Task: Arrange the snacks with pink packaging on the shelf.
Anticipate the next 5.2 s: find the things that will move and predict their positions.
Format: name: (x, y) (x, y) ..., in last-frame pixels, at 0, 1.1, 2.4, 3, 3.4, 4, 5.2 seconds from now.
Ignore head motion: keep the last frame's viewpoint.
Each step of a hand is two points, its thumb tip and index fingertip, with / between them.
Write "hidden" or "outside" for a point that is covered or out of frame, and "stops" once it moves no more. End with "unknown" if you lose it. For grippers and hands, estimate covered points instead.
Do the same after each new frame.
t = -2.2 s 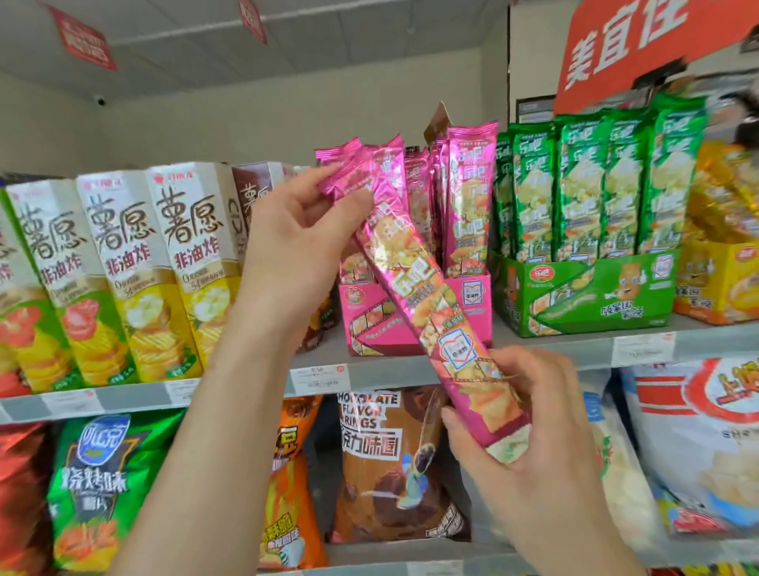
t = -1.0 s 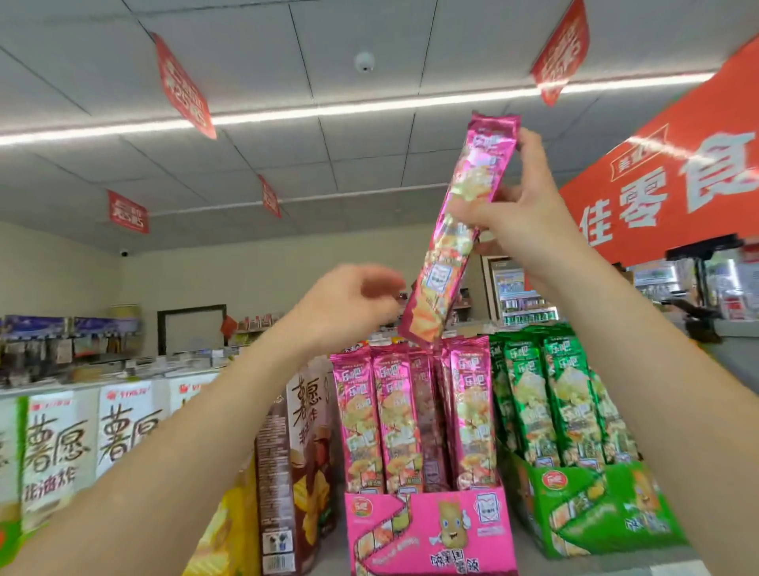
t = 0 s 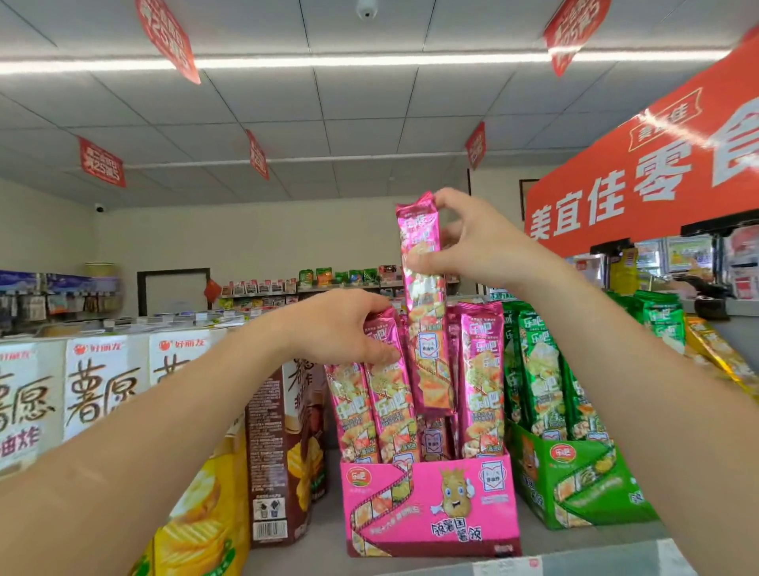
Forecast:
long pink snack packet: (426, 303) (432, 380) (448, 392) (462, 396) stops
long pink snack packet: hidden hidden (413, 365) (353, 227) (368, 290) (515, 514) outside
long pink snack packet: (391, 398) (406, 392) stops
left hand: (401, 352)/(396, 318) (437, 307)/(416, 319) (419, 322)/(416, 316) (279, 146)/(283, 151) (207, 248)/(235, 253) (372, 367)/(415, 390) outside
right hand: (405, 264)/(413, 223) (457, 360)/(440, 297) (444, 335)/(436, 311) (433, 322)/(428, 306) (467, 299)/(459, 247) outside outside

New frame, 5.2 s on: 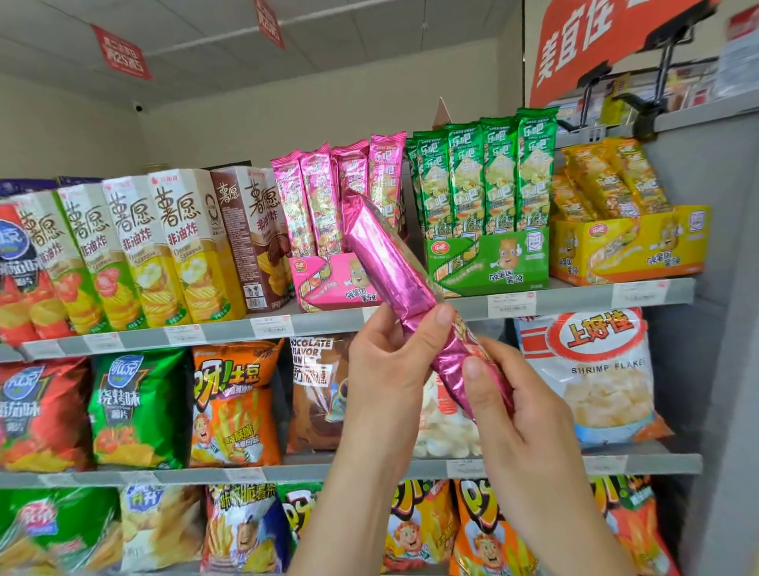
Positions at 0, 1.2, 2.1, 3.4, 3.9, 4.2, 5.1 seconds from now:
long pink snack packet: (417, 303) (424, 297) (413, 304) (320, 195) (296, 94) (301, 111) (331, 182)
left hand: (454, 314)/(451, 305) (448, 338)/(429, 315) (435, 338)/(413, 307) (329, 136)/(325, 126) (327, 42)/(319, 14) (332, 66)/(316, 43) (354, 168)/(353, 155)
right hand: (476, 364)/(453, 334) (429, 405)/(458, 385) (414, 430)/(449, 386) (344, 292)/(367, 249) (356, 126)/(359, 92) (370, 175)/(360, 130) (342, 176)/(342, 139)

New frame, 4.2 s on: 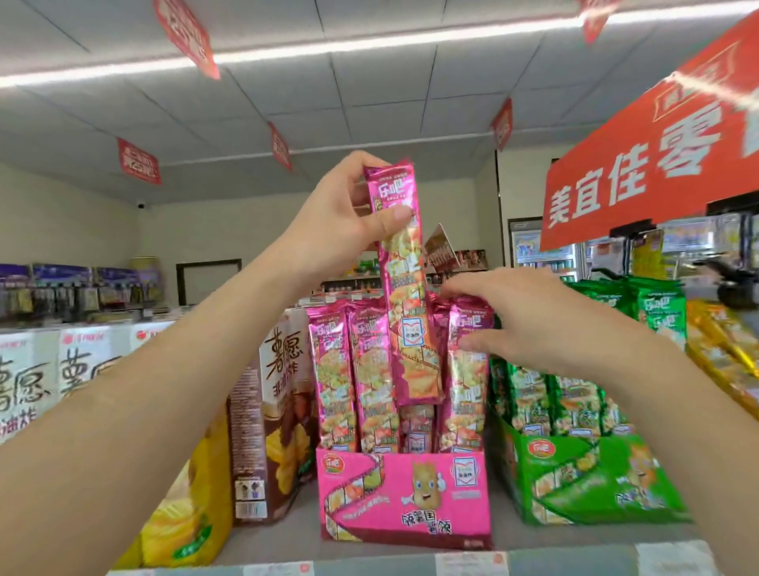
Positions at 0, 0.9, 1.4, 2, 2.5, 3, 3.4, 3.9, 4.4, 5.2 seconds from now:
long pink snack packet: (406, 285) (418, 376) (419, 373) (409, 372) (402, 375) (402, 377) (403, 387) stops
long pink snack packet: hidden hidden hidden hidden (417, 359) (408, 315) (352, 201) (322, 248) (331, 421) (322, 466)
left hand: (411, 213)/(397, 188) (426, 332)/(422, 313) (408, 326)/(401, 308) (393, 302)/(410, 301) (421, 303)/(423, 312) (406, 267)/(399, 277) (318, 129)/(321, 127) (196, 180)/(231, 194) (268, 277)/(300, 280) (307, 361)/(306, 335)
right hand: (446, 342)/(430, 282) (411, 344)/(400, 287) (414, 342)/(403, 303) (408, 319)/(419, 320) (405, 323)/(400, 320) (410, 315)/(415, 323) (394, 277)/(402, 278) (370, 306)/(372, 230) (335, 532)/(360, 417) (341, 557)/(356, 451)

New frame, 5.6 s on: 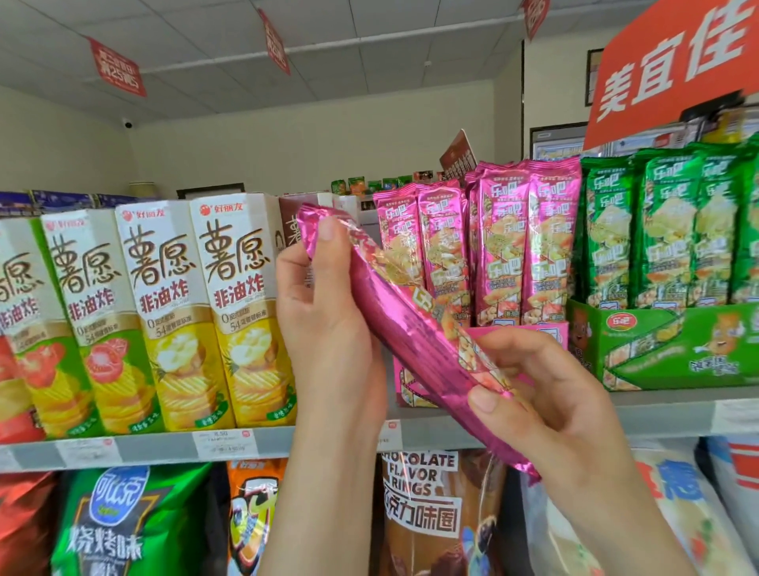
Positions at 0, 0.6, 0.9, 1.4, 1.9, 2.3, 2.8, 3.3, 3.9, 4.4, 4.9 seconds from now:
long pink snack packet: (415, 335) (418, 321) (399, 312) (409, 321) (405, 317) (402, 322) (416, 238) outside (465, 72) (480, 198) (469, 243)
left hand: (336, 230)/(342, 249) (423, 302)/(415, 288) (408, 304)/(409, 290) (386, 281)/(408, 269) (423, 336)/(424, 306) (386, 285)/(388, 272) (414, 121)/(366, 132) outside (483, 30)/outside (494, 167)/(486, 166) (483, 185)/(466, 191)
right hand: (479, 408)/(472, 343) (475, 372)/(460, 338) (453, 399)/(440, 340) (439, 458)/(463, 373) (474, 426)/(472, 376) (483, 444)/(465, 377) (453, 363)/(459, 311) (470, 144)/(463, 113) (496, 197)/(480, 176) (497, 197)/(479, 185) (484, 193)/(478, 173)

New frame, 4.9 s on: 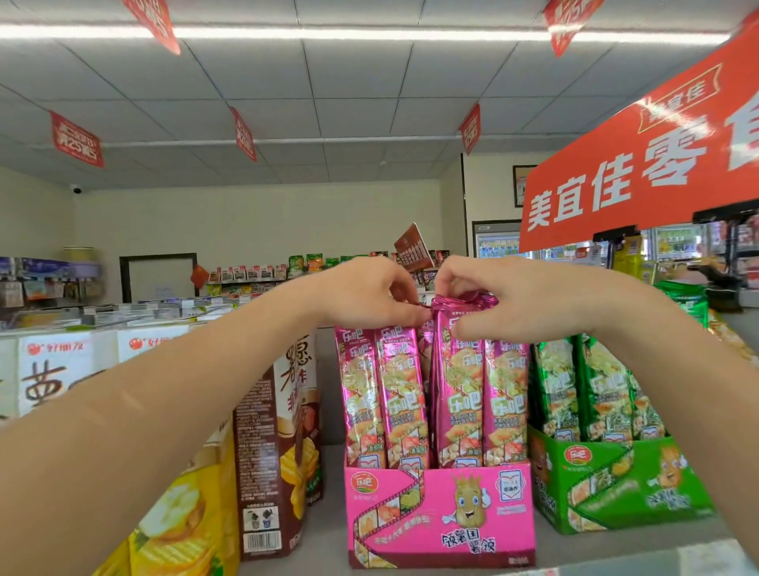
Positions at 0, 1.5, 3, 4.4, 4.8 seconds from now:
long pink snack packet: (402, 398) (358, 490) (389, 552) (427, 487) (398, 488)
left hand: (438, 311)/(422, 310) (316, 329)/(292, 373) (449, 547)/(432, 505) outside/(482, 551) outside/(458, 539)
right hand: (440, 327)/(433, 304) outside/(359, 526) outside outside outside

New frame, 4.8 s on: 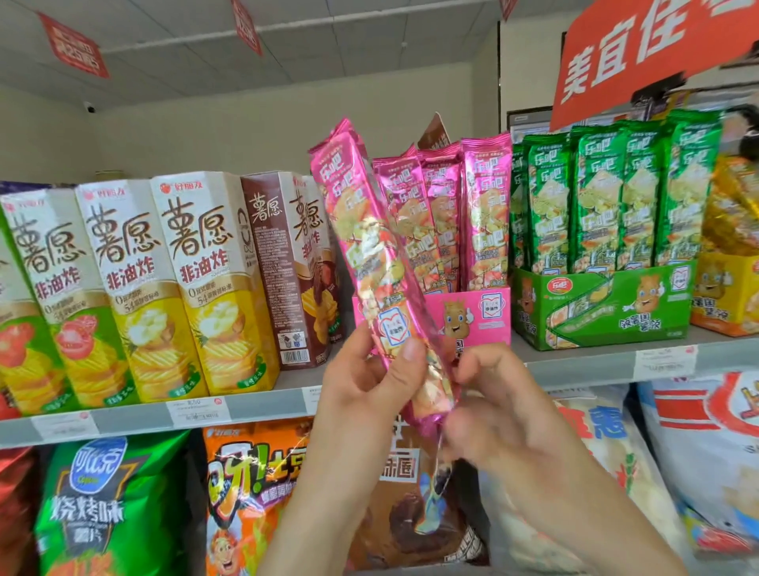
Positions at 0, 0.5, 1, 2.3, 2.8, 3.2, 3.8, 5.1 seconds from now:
long pink snack packet: (412, 226) (412, 226) (412, 226) (434, 255) (461, 245) (455, 241) (463, 240) hidden
long pink snack packet: (382, 276) (404, 297) (382, 280) (335, 116) (408, 205) (413, 241) (422, 241) hidden
pink snack display box: (445, 323) (445, 323) (445, 323) (445, 323) (445, 323) (445, 323) (441, 326) (428, 325)
left hand: (427, 343)/(434, 322) (422, 322)/(396, 277) (406, 245)/(374, 222) (334, 2)/outside (416, 140)/(396, 112) (422, 211)/(406, 156) (437, 316)/(407, 323) (388, 205)/(388, 194)
right hand: (440, 427)/(454, 392) (449, 412)/(461, 370) (391, 393)/(438, 374) (379, 184)/(392, 183) (418, 191)/(404, 156) (396, 199)/(379, 154) (410, 206)/(389, 183) (406, 177)/(401, 155)

